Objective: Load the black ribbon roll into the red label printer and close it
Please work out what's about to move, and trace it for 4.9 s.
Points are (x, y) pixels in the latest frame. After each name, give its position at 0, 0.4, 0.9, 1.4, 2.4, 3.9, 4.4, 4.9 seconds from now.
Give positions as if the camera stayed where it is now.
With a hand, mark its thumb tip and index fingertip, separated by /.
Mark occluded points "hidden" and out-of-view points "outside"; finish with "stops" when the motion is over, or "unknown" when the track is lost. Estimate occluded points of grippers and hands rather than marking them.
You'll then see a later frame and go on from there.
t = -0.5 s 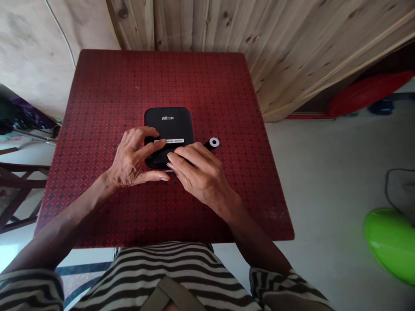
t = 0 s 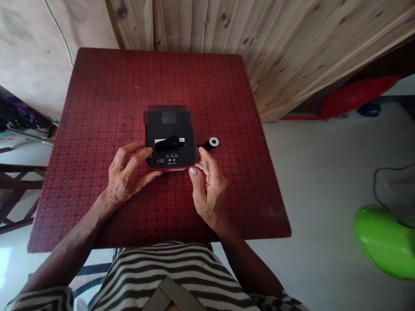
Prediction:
red and black label printer: (171, 139) (169, 139) (170, 139) (167, 131) (168, 130) (167, 133) (165, 127) (166, 125)
black ribbon roll with white core: hidden hidden (167, 138) (167, 138) (188, 136) (198, 174) stops
black ribbon roll with white core: (213, 143) (213, 143) (213, 143) (213, 143) (213, 143) (267, 157) (171, 135) (164, 139)
left hand: (159, 171)/(152, 150) (156, 172)/(149, 150) (156, 174)/(150, 152) (157, 172)/(149, 148) (159, 173)/(147, 143) (164, 180)/(149, 139) (165, 172)/(161, 148) (166, 165)/(164, 151)
right hand: (190, 171)/(197, 147) (192, 166)/(194, 146) (193, 163)/(192, 147) (182, 137)/(171, 137) (191, 144)/(188, 134) (234, 174)/(238, 147) (168, 147)/(172, 137) (168, 138)/(163, 136)

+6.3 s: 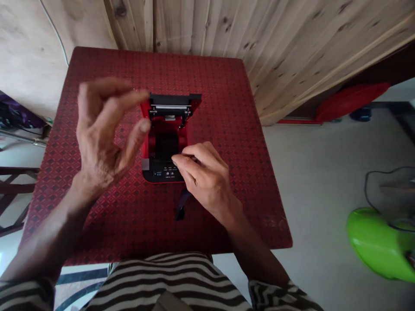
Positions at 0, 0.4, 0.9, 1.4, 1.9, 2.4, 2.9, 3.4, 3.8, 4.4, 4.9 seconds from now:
red and black label printer: (169, 140) (170, 147) (170, 147) (170, 148) (170, 148) (169, 141) (167, 139) stops
black ribbon roll with white core: (182, 204) (182, 204) (182, 204) (182, 204) (182, 204) (182, 204) (182, 204) (182, 204) (182, 204) (182, 204) (206, 185)
black ribbon roll with white core: (167, 147) hidden hidden hidden hidden (168, 150) (162, 142) (162, 141) (228, 129) (230, 151) (231, 152)
left hand: (153, 125)/(150, 97) (150, 136)/(165, 130) (159, 191)/(167, 151) (153, 184)/(149, 167) (153, 182)/(149, 166) (152, 182)/(148, 165) (154, 183)/(149, 162) (154, 182)/(151, 163) stops
right hand: (182, 159)/(169, 163) (179, 170)/(168, 172) (177, 170)/(169, 171) (207, 148)/(198, 148) (199, 152)/(188, 148) (199, 152)/(189, 148) (166, 139)/(159, 143) (169, 141)/(159, 138) (209, 143)/(217, 127) (216, 158)/(227, 147) (198, 189)/(199, 176)

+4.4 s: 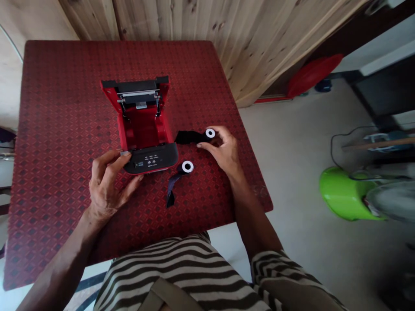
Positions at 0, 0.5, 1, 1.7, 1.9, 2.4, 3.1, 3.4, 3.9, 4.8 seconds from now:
red and black label printer: (143, 130) (143, 130) (144, 129) (145, 129) (143, 129) (144, 136) (147, 138) stops
black ribbon roll with white core: (187, 168) (187, 167) (145, 136) (145, 137) (141, 144) (145, 140) hidden hidden hidden hidden
left hand: (140, 174)/(131, 154) (142, 175)/(131, 154) (140, 178)/(129, 157) (140, 177)/(131, 156) (136, 179)/(121, 153) (128, 106)/(124, 84) (153, 186)/(145, 142) (148, 179)/(137, 147) (141, 175)/(130, 158) (140, 173)/(128, 156)
right hand: (198, 143)/(206, 130) (185, 175)/(183, 162) (153, 140)/(145, 137) (153, 133)/(145, 139) (155, 144)/(125, 138) (159, 157)/(151, 163) (160, 163)/(149, 161) (177, 157)/(171, 142) (182, 152)/(173, 146) (181, 151)/(170, 145)

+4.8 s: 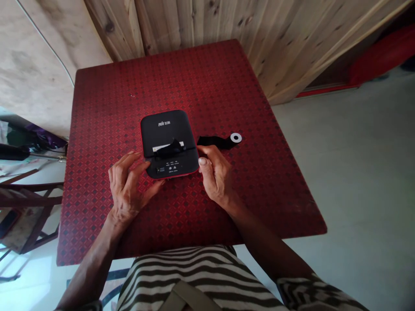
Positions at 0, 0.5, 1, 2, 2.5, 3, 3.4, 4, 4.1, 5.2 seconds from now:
red and black label printer: (169, 144) (164, 137) (165, 138) (164, 136) (164, 136) (164, 138) (164, 138) (166, 136) (166, 136) (167, 146)
black ribbon roll with white core: hidden (166, 144) (163, 141) (215, 185) stops
black ribbon roll with white core: (235, 138) (235, 138) (235, 138) (235, 138) (235, 139) (260, 206) (162, 142) (165, 143) (166, 143) hidden
left hand: (160, 178)/(150, 162) (161, 179)/(148, 162) (162, 180)/(145, 158) (163, 180)/(146, 157) (163, 180)/(147, 158) (162, 181)/(146, 158) (159, 183)/(147, 159) (161, 181)/(146, 158) (161, 181)/(147, 158) (150, 157)/(158, 143)
right hand: (201, 158)/(190, 152) (187, 138)/(177, 139) (165, 141)/(162, 144) (213, 193)/(211, 176) (229, 149)/(228, 126) (253, 243)/(232, 190) (161, 147)/(159, 142) (168, 141)/(166, 143) (168, 141)/(166, 143) (182, 165)/(171, 169)

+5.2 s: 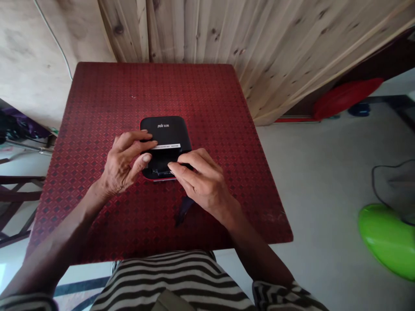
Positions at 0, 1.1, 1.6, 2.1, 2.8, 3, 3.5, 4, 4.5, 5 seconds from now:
red and black label printer: (166, 148) (166, 148) (166, 148) (165, 139) stops
black ribbon roll with white core: (185, 207) (185, 207) (185, 207) (185, 207) (185, 207) (185, 207) (185, 207) (185, 207) (185, 207) (210, 175)
black ribbon roll with white core: hidden hidden hidden (164, 148) (160, 145) (159, 146) (164, 144) (218, 155) stops
left hand: (149, 156)/(158, 144) (153, 180)/(148, 164) (153, 181)/(148, 161) (154, 179)/(147, 163) (156, 182)/(146, 157) stops
right hand: (178, 167)/(167, 171) (198, 146)/(188, 149) (189, 151)/(180, 152) (189, 152)/(179, 152) (163, 144)/(158, 145) (163, 146)/(159, 148) (171, 148)/(166, 143) (212, 160)/(217, 152) (217, 193)/(217, 177) (203, 187)/(200, 169)

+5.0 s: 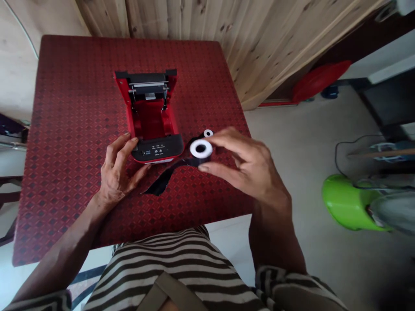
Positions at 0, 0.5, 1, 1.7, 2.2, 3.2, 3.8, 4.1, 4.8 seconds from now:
red and black label printer: (152, 120) (153, 121) (153, 121) (154, 122) (155, 127) (156, 130) (155, 130) (156, 130) (152, 122)
black ribbon roll with white core: (200, 151) (152, 129) (151, 130) (152, 127) hidden hidden hidden hidden (151, 129)
left hand: (149, 165)/(137, 139) (149, 165)/(137, 140) (149, 165)/(137, 139) (149, 97)/(139, 70) (142, 145)/(151, 124) (145, 164)/(136, 141) (145, 164)/(136, 144) (145, 165)/(138, 144) (147, 165)/(135, 140)
right hand: (195, 164)/(191, 147) (156, 128)/(151, 133) (161, 125)/(144, 131) (163, 142)/(160, 148) (171, 142)/(165, 145) (177, 149)/(181, 126) (179, 153)/(182, 129) (179, 153)/(181, 130) (164, 125)/(157, 128)

